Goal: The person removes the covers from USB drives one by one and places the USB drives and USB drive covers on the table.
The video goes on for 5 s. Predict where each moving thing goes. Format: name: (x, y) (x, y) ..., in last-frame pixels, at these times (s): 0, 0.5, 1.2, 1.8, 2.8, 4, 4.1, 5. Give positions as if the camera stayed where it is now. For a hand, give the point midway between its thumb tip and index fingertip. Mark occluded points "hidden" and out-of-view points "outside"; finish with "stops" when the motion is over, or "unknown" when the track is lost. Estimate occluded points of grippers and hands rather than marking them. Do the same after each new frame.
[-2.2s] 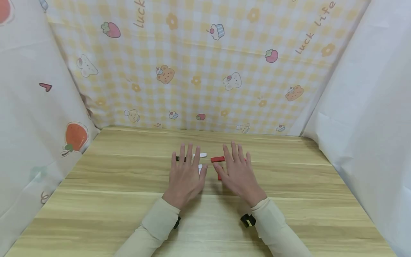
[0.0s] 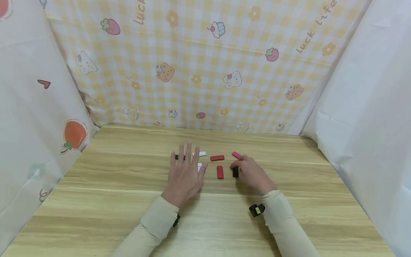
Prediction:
black USB drive: (236, 171) (238, 171) (237, 171) (233, 160) (219, 162) (246, 148) (245, 148) (244, 158)
black USB cap: (236, 176) (232, 174) (232, 169) (226, 157) (211, 160) (184, 142) (188, 143) (193, 147)
right hand: (236, 171) (237, 174) (236, 174) (231, 163) (214, 164) (242, 150) (241, 151) (244, 167)

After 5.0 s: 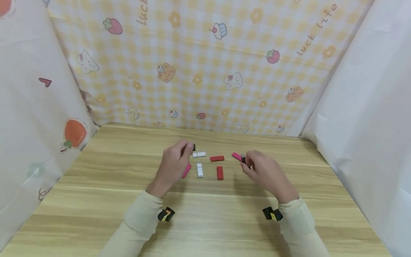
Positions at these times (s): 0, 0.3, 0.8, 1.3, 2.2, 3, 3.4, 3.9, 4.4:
black USB drive: (244, 159) (249, 169) (249, 188) (250, 198) stops
black USB cap: (194, 147) (199, 150) (203, 155) (207, 158) (226, 179) (244, 192) (246, 197) stops
left hand: (189, 151) (195, 153) (199, 159) (201, 162) (224, 182) (242, 194) (242, 198) (240, 196) (235, 186)
right hand: (244, 168) (249, 178) (249, 193) (248, 201) (251, 190) (255, 188) stops

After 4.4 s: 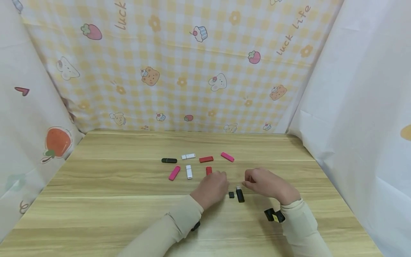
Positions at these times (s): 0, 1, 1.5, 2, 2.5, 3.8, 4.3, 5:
red USB drive: (209, 171) (213, 169) (215, 174) (217, 171) (217, 171) (211, 165) (209, 164) (208, 164)
red USB cap: hidden hidden hidden hidden (209, 169) (204, 163) (202, 163) (200, 164)
left hand: (223, 185) (205, 178) (207, 174) (210, 174) (210, 174) (202, 168) (200, 168) (199, 168)
right hand: (242, 187) (242, 187) (241, 187) (240, 184) (221, 172) (207, 169) stops

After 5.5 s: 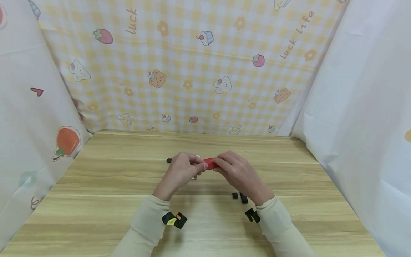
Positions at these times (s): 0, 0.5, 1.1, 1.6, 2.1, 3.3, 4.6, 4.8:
red USB drive: (211, 164) (221, 162) (236, 157) (229, 161) (221, 173) hidden (222, 194) (222, 194)
red USB cap: (205, 164) (194, 160) (175, 148) (186, 153) (189, 155) (190, 157) (204, 168) (211, 175)
left hand: (203, 168) (186, 159) (173, 149) (184, 156) (187, 157) (188, 159) (202, 170) (209, 178)
right hand: (211, 168) (223, 164) (235, 161) (230, 170) (220, 180) (220, 198) (228, 181) (228, 180)

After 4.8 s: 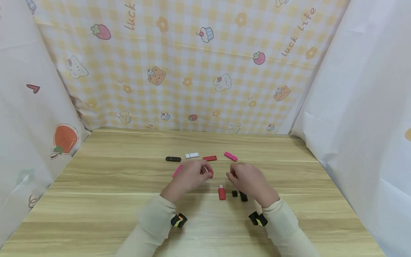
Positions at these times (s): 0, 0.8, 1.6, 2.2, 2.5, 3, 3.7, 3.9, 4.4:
red USB cap: (211, 174) (215, 192) stops
pink USB drive: (178, 170) (178, 170) (178, 170) (178, 170) (178, 170) (181, 168) (187, 162) (191, 158) (200, 161)
pink USB cap: (175, 176) (175, 176) (175, 176) (175, 176) (175, 176) (177, 171) (180, 164) (184, 160) (193, 158)
left hand: (209, 177) (211, 194) (208, 182) (186, 163) (177, 168) (175, 178) (178, 168) (182, 164) (192, 162)
right hand: (228, 179) (229, 179) (229, 179) (230, 179) (230, 179) (230, 178) (229, 177) (224, 174) (213, 168)

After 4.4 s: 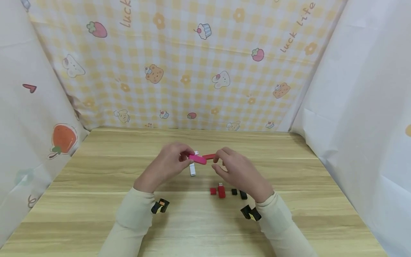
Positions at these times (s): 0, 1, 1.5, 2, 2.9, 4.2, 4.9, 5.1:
pink USB drive: (198, 160) (206, 164) (208, 164) (225, 156) (224, 154) hidden hidden hidden
pink USB cap: (191, 157) (199, 162) (200, 163) (183, 153) (175, 149) (184, 154) stops
left hand: (191, 161) (199, 167) (200, 168) (183, 159) (173, 153) (182, 159) stops
right hand: (211, 167) (202, 167) (205, 167) (222, 161) (224, 161) (198, 189) (197, 192) (196, 193)

